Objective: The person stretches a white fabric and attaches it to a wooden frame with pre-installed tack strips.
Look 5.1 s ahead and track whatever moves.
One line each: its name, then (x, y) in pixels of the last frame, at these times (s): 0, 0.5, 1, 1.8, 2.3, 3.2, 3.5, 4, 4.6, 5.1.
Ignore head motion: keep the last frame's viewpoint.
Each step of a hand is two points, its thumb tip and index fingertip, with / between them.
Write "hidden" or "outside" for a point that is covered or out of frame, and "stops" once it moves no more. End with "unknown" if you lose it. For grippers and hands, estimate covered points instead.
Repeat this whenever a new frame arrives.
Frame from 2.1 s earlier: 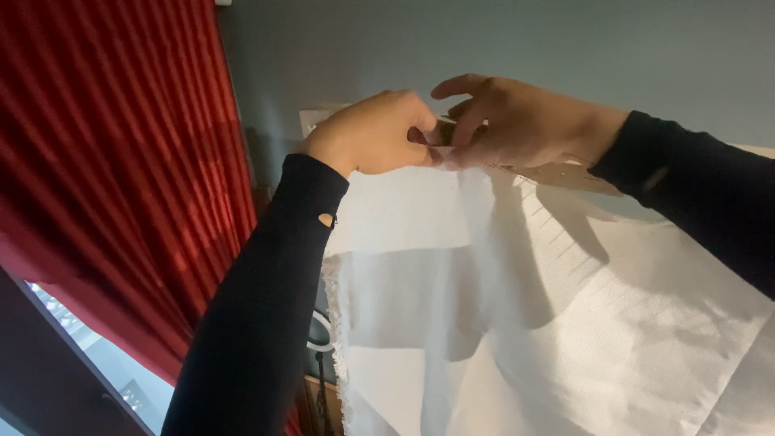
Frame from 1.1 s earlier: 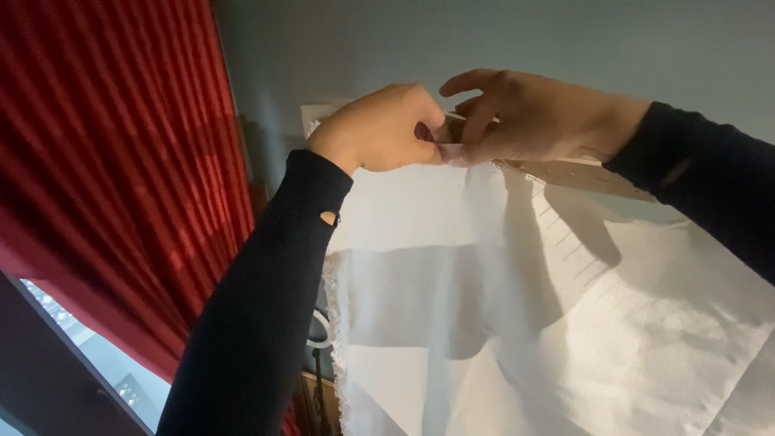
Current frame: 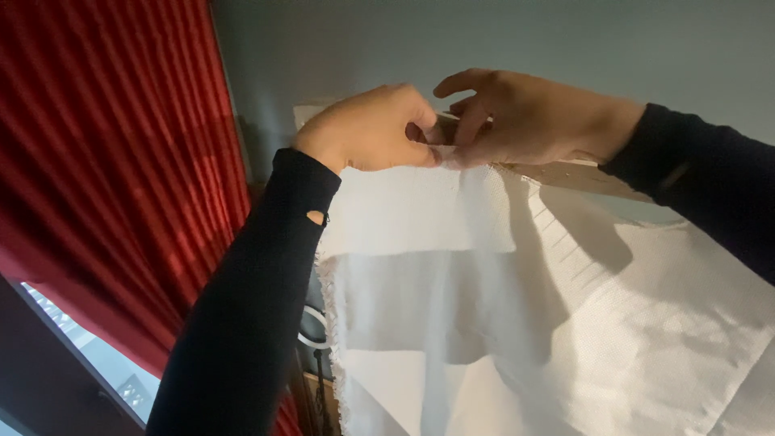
left hand: (433, 162)/(424, 148) (435, 163)/(429, 148) (432, 163)/(419, 150) (434, 155)/(434, 140) (433, 158)/(433, 141) (420, 165)/(417, 144) (429, 168)/(420, 162) (411, 170)/(408, 172) (420, 169)/(415, 169) (422, 165)/(415, 167)
right hand: (446, 164)/(463, 163) (438, 166)/(452, 161) (441, 163)/(459, 167) (429, 157)/(452, 162) (435, 156)/(455, 165) (433, 162)/(451, 167) (428, 163)/(455, 163) (440, 163)/(456, 168) (433, 165)/(449, 157) (435, 158)/(448, 158)

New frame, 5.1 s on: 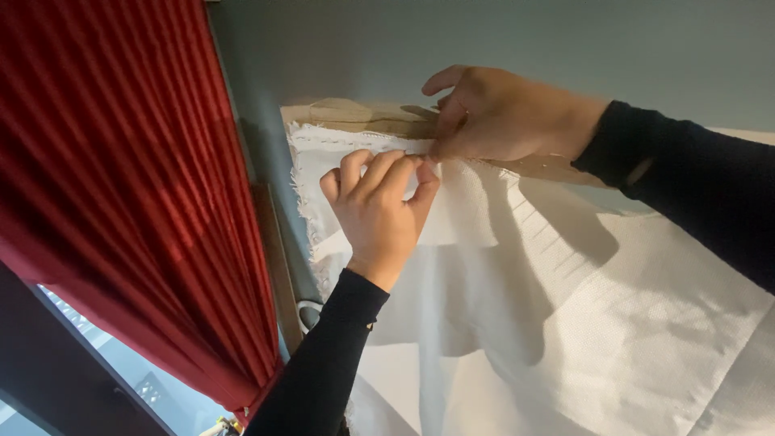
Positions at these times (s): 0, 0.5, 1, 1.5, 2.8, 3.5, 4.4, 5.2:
white fabric: (527, 299) (527, 301) (534, 302) (559, 329) (590, 355) (591, 344) (594, 350) (589, 356)
left hand: (423, 163)/(416, 166) (428, 163)/(417, 160) (428, 162)/(424, 146) (415, 185)/(394, 149) (447, 194)/(438, 181) (461, 171)/(462, 158) (470, 183)/(470, 176) (464, 190)/(472, 182)
right hand: (436, 155)/(449, 155) (433, 159)/(448, 143) (445, 145)/(462, 141) (538, 219)/(537, 210) (551, 275)/(580, 237) (493, 214)/(508, 198) (495, 203)/(501, 198) (493, 214)/(496, 206)

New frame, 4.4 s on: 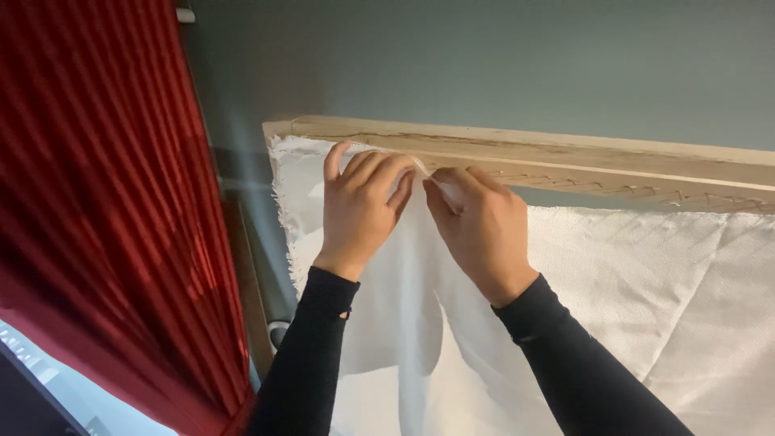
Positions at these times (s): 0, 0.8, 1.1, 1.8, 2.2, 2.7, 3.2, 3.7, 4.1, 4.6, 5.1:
white fabric: (518, 311) (515, 317) (515, 315) (510, 314) (509, 319) (505, 316) (504, 312) (501, 309) (495, 307) stops
left hand: (409, 172)/(408, 165) (405, 178)/(411, 171) (408, 180)/(404, 178) (405, 178)/(406, 170) (392, 185)/(395, 157) (391, 184)/(385, 166) (387, 178)/(382, 172) stops
right hand: (430, 187)/(435, 183) (429, 199)/(431, 191) (433, 190)/(433, 183) (434, 181)/(437, 177) (433, 185)/(435, 183) (412, 199)/(424, 171) (409, 186)/(412, 181) (400, 178)/(422, 175) (401, 177)/(417, 170) (412, 179)/(428, 171) (403, 177)/(422, 166)

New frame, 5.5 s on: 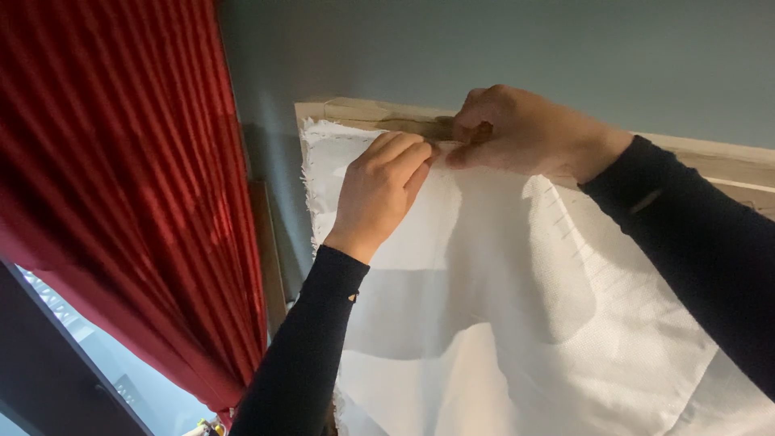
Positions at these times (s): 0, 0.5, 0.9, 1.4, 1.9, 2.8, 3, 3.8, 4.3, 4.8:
white fabric: (539, 297) (540, 300) (541, 301) (541, 304) (544, 307) (539, 305) (540, 305) (540, 312) stops
left hand: (429, 161)/(428, 152) (433, 164)/(431, 156) (434, 163)/(431, 153) (433, 164)/(432, 153) (439, 171)/(440, 159) (453, 172)/(446, 167) (453, 173)/(447, 160) (447, 170)/(448, 161) (447, 175)/(449, 167) (454, 173)/(453, 165)
right hand: (447, 165)/(462, 148) (440, 171)/(478, 165) (450, 161)/(471, 157) (456, 163)/(475, 168) (464, 169)/(481, 173) (467, 163)/(483, 156) (494, 150)/(507, 145) (470, 170)/(488, 175) (485, 178)/(494, 182) (478, 200)/(481, 191)

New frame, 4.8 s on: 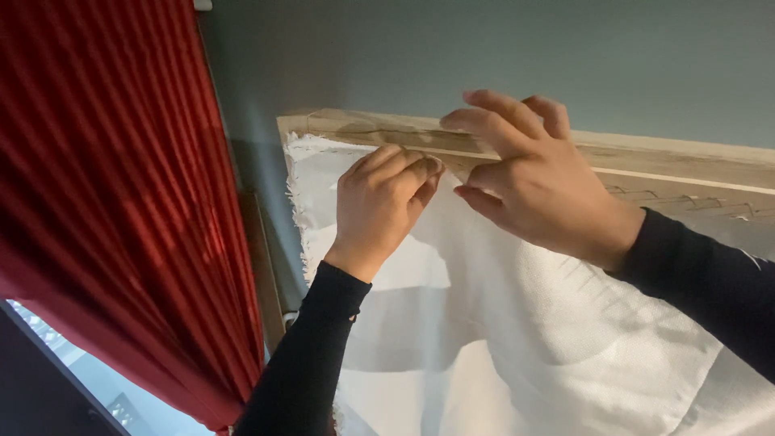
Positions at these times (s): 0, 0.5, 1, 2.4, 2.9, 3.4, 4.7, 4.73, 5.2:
white fabric: (530, 308) (533, 311) (533, 310) (535, 304) (531, 302) (532, 300) (551, 312) (552, 312) (558, 311)
left hand: (437, 173)/(435, 165) (437, 173)/(430, 175) (434, 171)/(431, 165) (440, 173)/(436, 167) (449, 173)/(448, 165) (458, 172)/(449, 165) (463, 176)/(461, 153) (462, 176)/(462, 152) (468, 166)/(469, 146)
right hand: (462, 198)/(464, 190) (455, 189)/(467, 172) (465, 168)/(479, 172) (478, 166)/(485, 160) (471, 167)/(477, 158) (479, 165)/(484, 158) (499, 170)/(512, 161) (498, 173)/(512, 166) (485, 179)/(504, 181)

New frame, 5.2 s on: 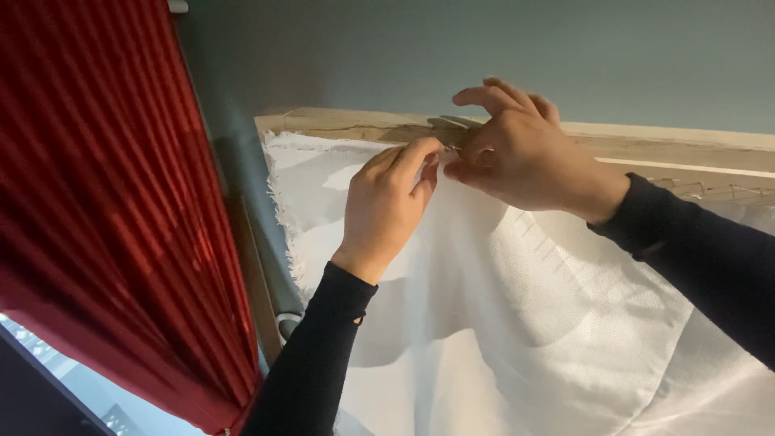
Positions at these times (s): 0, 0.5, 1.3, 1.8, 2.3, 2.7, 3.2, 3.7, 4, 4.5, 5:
left hand: (435, 165)/(434, 146) (435, 167)/(434, 156) (432, 169)/(429, 163) (435, 175)/(437, 164) (439, 178)/(438, 155) (441, 184)/(437, 164) (434, 174)/(434, 166) (437, 179)/(436, 172) (436, 178)/(436, 170) (454, 177)/(449, 172) (444, 175)/(444, 167)
right hand: (452, 178)/(471, 179) (454, 176)/(460, 178) (463, 177)/(476, 179) (476, 180)/(482, 181) (476, 176)/(481, 177) (473, 176)/(483, 177) (474, 170)/(480, 166) (480, 178)/(485, 179) (478, 177)/(485, 179) (465, 176)/(485, 177) (472, 201)/(483, 179)

